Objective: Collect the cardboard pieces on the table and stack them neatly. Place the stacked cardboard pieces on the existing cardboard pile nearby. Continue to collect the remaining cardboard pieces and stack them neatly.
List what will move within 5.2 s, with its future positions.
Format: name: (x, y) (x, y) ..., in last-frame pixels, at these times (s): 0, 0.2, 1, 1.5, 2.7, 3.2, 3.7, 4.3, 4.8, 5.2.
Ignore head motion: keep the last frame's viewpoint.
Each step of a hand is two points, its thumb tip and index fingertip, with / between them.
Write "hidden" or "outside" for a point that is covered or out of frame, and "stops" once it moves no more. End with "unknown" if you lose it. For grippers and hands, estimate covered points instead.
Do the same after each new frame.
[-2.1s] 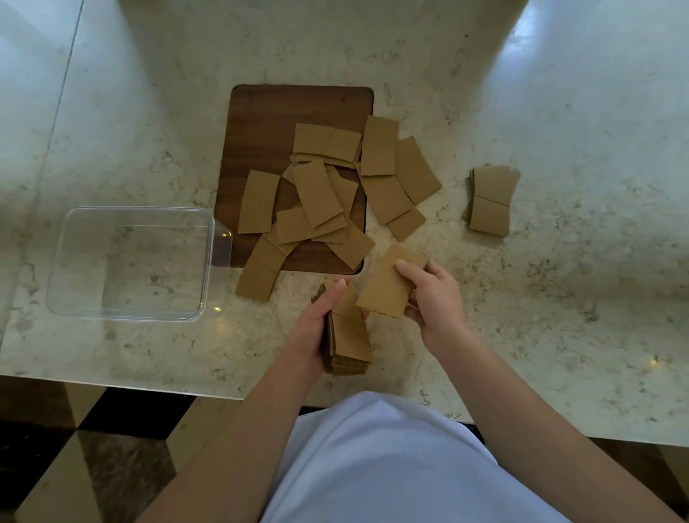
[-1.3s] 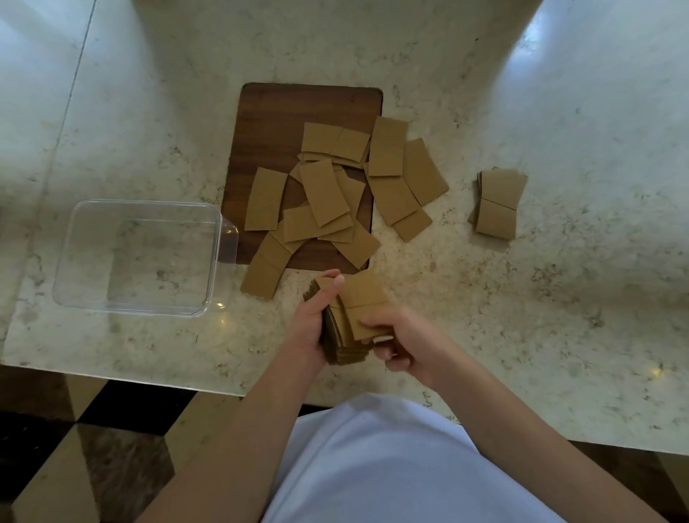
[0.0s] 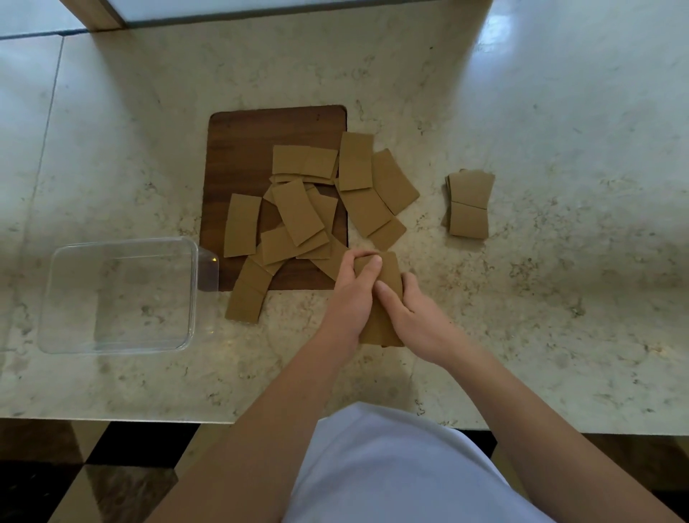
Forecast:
stack of cardboard sleeves: (380, 301) (402, 275) (474, 191) (481, 190) stops
brown cardboard sleeve: (355, 161) (355, 161) (355, 161) (355, 161) (347, 160) (331, 249) (329, 255) (347, 258) (332, 260) (322, 256)
left hand: (375, 256)/(379, 255) (394, 229)/(395, 228) (429, 195)/(427, 196) (470, 175)/(477, 184) (320, 255)/(328, 257) (324, 228)/(332, 232) (293, 238)/(325, 236) (296, 239)/(339, 253) (297, 219)/(375, 243) (303, 217)/(331, 213)
right hand: (377, 278)/(384, 279) (401, 256)/(393, 254) (477, 179)/(480, 190) (476, 174)/(477, 189) (347, 179)/(372, 171) (349, 243)/(343, 246) (351, 245)/(350, 239) (355, 244)/(360, 235) (330, 220)/(317, 212) (343, 210)/(376, 201)

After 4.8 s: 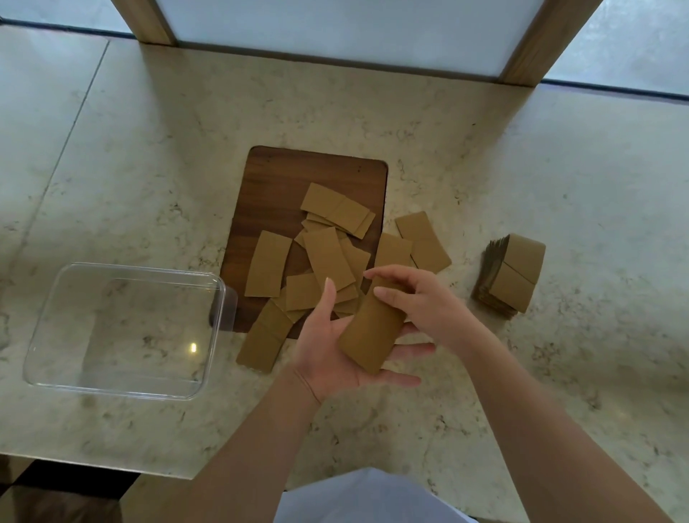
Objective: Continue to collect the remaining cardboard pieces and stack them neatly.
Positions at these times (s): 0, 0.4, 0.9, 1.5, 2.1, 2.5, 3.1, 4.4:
brown cardboard sleeve: (374, 328) (357, 316) (345, 318) hidden hidden hidden hidden hidden
brown cardboard sleeve: (393, 252) (392, 258) (407, 243) (382, 301) hidden hidden hidden hidden
brown cardboard sleeve: (415, 291) (415, 291) (415, 291) (415, 291) (396, 272) (408, 313) (373, 301) hidden
brown cardboard sleeve: (423, 242) (423, 242) (423, 242) (423, 242) (423, 242) (423, 242) (423, 242) (405, 303)
stack of cardboard sleeves: hidden hidden hidden (364, 330) (342, 305) (344, 314) (359, 319) (360, 335)
left hand: (345, 282)/(419, 316) (343, 274)/(369, 273) (337, 279)/(360, 276) (385, 295)/(363, 268) (340, 277)/(346, 259) (338, 280)/(354, 271) (366, 282)/(366, 275) (373, 305)/(368, 289)
right hand: (375, 285)/(362, 274) (376, 267)/(408, 261) (398, 251)/(400, 270) (372, 311)/(377, 316) (381, 291)/(398, 249) (404, 321)/(394, 276) (379, 311)/(381, 326) (411, 295)/(406, 310)

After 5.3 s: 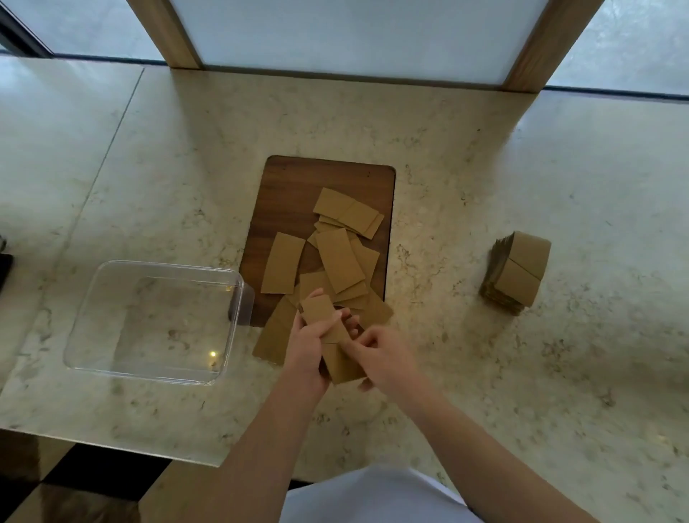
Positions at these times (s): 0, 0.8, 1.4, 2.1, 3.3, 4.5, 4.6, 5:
stack of cardboard sleeves: (333, 341) (316, 340) (334, 355) (330, 347) (317, 341) (356, 355) (357, 347) (344, 348)
brown cardboard sleeve: (339, 259) (341, 263) (384, 332) (329, 338) hidden hidden hidden hidden
brown cardboard sleeve: (324, 286) (324, 286) (324, 286) (324, 286) (328, 287) (400, 319) (397, 306) (344, 343)
left hand: (341, 315)/(327, 293) (316, 307)/(320, 293) (346, 305)/(355, 298) (315, 300)/(360, 318) (300, 301)/(324, 303) (352, 306)/(367, 300) (347, 304)/(363, 299) (351, 330)/(335, 304)
right hand: (341, 339)/(353, 355) (337, 264)/(342, 271) (382, 305)/(384, 298) (314, 368)/(329, 335) (336, 307)/(336, 274) (429, 300)/(436, 304) (426, 317)/(432, 317) (370, 337)/(380, 347)

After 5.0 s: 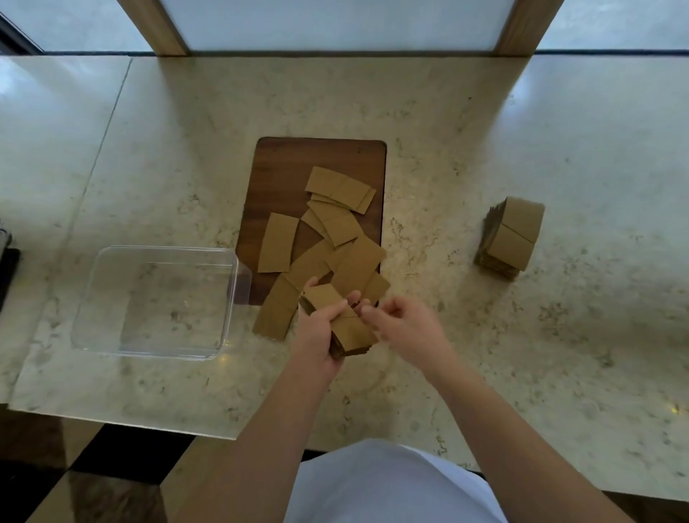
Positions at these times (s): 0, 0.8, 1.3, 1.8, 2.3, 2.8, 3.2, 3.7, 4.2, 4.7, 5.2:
stack of cardboard sleeves: (339, 320) (317, 333) (319, 332) (300, 336) (307, 328) (291, 329) (286, 316) (292, 339) (282, 372) (279, 354) (272, 355)
brown cardboard sleeve: (357, 265) (347, 274) (297, 328) hidden hidden hidden hidden hidden hidden hidden hidden
brown cardboard sleeve: (372, 286) (372, 286) (361, 274) (362, 279) (330, 296) (299, 319) hidden hidden hidden hidden hidden
brown cardboard sleeve: (311, 264) (311, 264) (311, 264) (311, 264) (311, 264) (311, 264) (313, 268) (311, 310) (281, 367) hidden hidden
brown cardboard sleeve: (277, 307) (277, 307) (277, 307) (277, 307) (277, 307) (277, 307) (277, 307) (277, 307) (278, 313) (311, 328) (283, 350)
brown cardboard sleeve: (315, 222) (315, 222) (315, 222) (315, 222) (315, 222) (315, 222) (315, 222) (315, 222) (315, 222) (315, 222) (349, 218)
left hand: (345, 302)/(328, 279) (313, 297)/(321, 296) (329, 319)/(316, 292) (278, 287)/(303, 295) (312, 293)/(304, 285) (295, 309)/(275, 277) (242, 280)/(279, 271) (290, 297)/(295, 289) (293, 354)/(281, 327) (270, 314)/(287, 310) (271, 329)/(269, 303)
right hand: (362, 306)/(373, 316) (366, 270)/(370, 262) (362, 284)/(372, 280) (357, 267)/(362, 295) (307, 309)/(304, 316) (310, 263)/(344, 302) (317, 281)/(319, 244) (308, 295)/(317, 291) (288, 319)/(254, 293) (285, 315)/(295, 333) (302, 259)/(262, 240)

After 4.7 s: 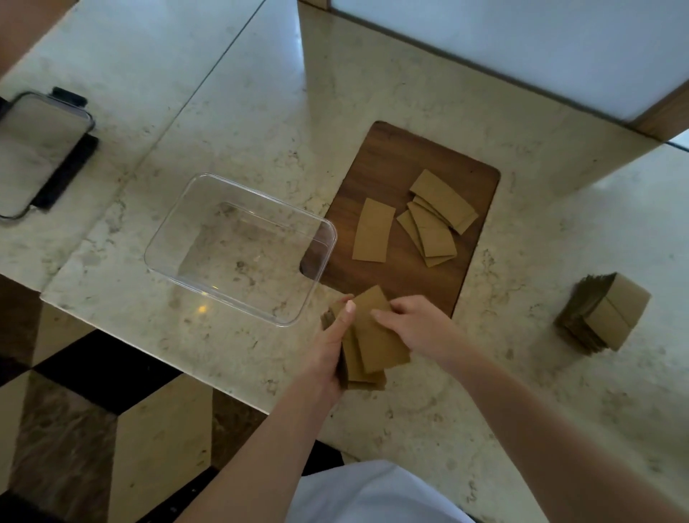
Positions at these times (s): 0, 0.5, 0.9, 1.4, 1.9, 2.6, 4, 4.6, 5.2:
stack of cardboard sleeves: (354, 347) (345, 345) (346, 350) (378, 340) (402, 334) (416, 347) (437, 319) (442, 252) (422, 252)
brown cardboard sleeve: (378, 329) (345, 342) hidden hidden hidden hidden hidden hidden hidden
brown cardboard sleeve: (374, 230) (367, 230) (384, 265) (432, 299) (432, 318) (446, 339) (453, 315) hidden hidden
brown cardboard sleeve: (415, 232) (446, 237) (471, 240) stops
left hand: (365, 306)/(368, 305) (356, 319)/(354, 291) (356, 323)/(356, 303) (394, 309)/(380, 292) (420, 303)/(405, 287) (437, 319)/(432, 299) (448, 305)/(429, 266) (446, 199)/(441, 205) (417, 205)/(423, 215)
right hand: (367, 309)/(370, 330) (386, 257)/(351, 224) (370, 271)/(384, 249) (435, 295)/(436, 297) (432, 344)/(440, 363) (445, 317)/(436, 346) (444, 328)/(460, 305) (458, 194)/(470, 193) (431, 205)/(457, 196)

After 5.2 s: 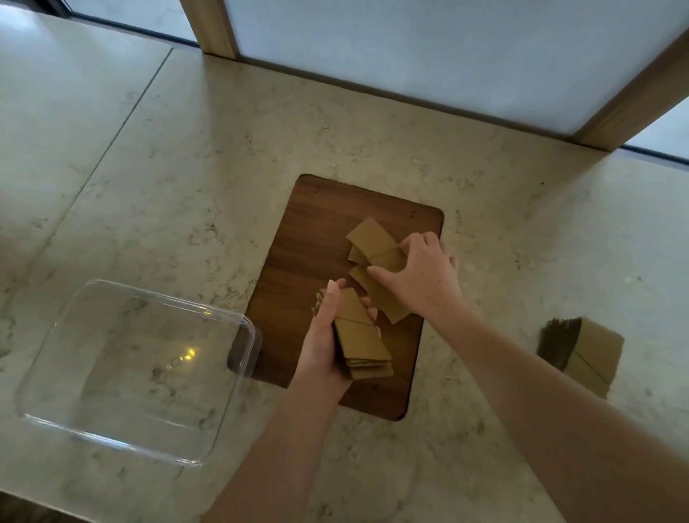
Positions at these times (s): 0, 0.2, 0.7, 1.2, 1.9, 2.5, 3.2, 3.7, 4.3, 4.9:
stack of cardboard sleeves: (358, 333) (363, 333) (359, 341) (354, 349) (358, 357) (358, 374) (362, 390) (367, 404) (365, 410) (383, 393)
brown cardboard sleeve: (376, 244) (370, 277) (358, 336) hidden hidden hidden hidden hidden hidden hidden
brown cardboard sleeve: (358, 256) (358, 256) (358, 256) (383, 248) (353, 337) (358, 368) hidden hidden hidden hidden
brown cardboard sleeve: (380, 293) (380, 293) (380, 293) (380, 293) (380, 293) (374, 290) (377, 331) (376, 371) (403, 409) (386, 383)
left hand: (343, 283)/(357, 284) (340, 286)/(355, 281) (363, 308)/(344, 283) (354, 307)/(349, 289) (366, 328)/(359, 306) (364, 348)/(360, 320) (363, 361)/(364, 346) (361, 361)/(362, 342) (370, 356)/(383, 351) (399, 361)/(403, 342)
right hand: (368, 267)/(399, 249) (356, 298)/(389, 292) (375, 287)/(394, 300) (372, 266)/(402, 249) (351, 344)/(369, 345) (364, 289)/(393, 262) (402, 359)/(401, 363) (410, 373)/(399, 404) (411, 359)/(396, 352) (382, 320)/(394, 321)

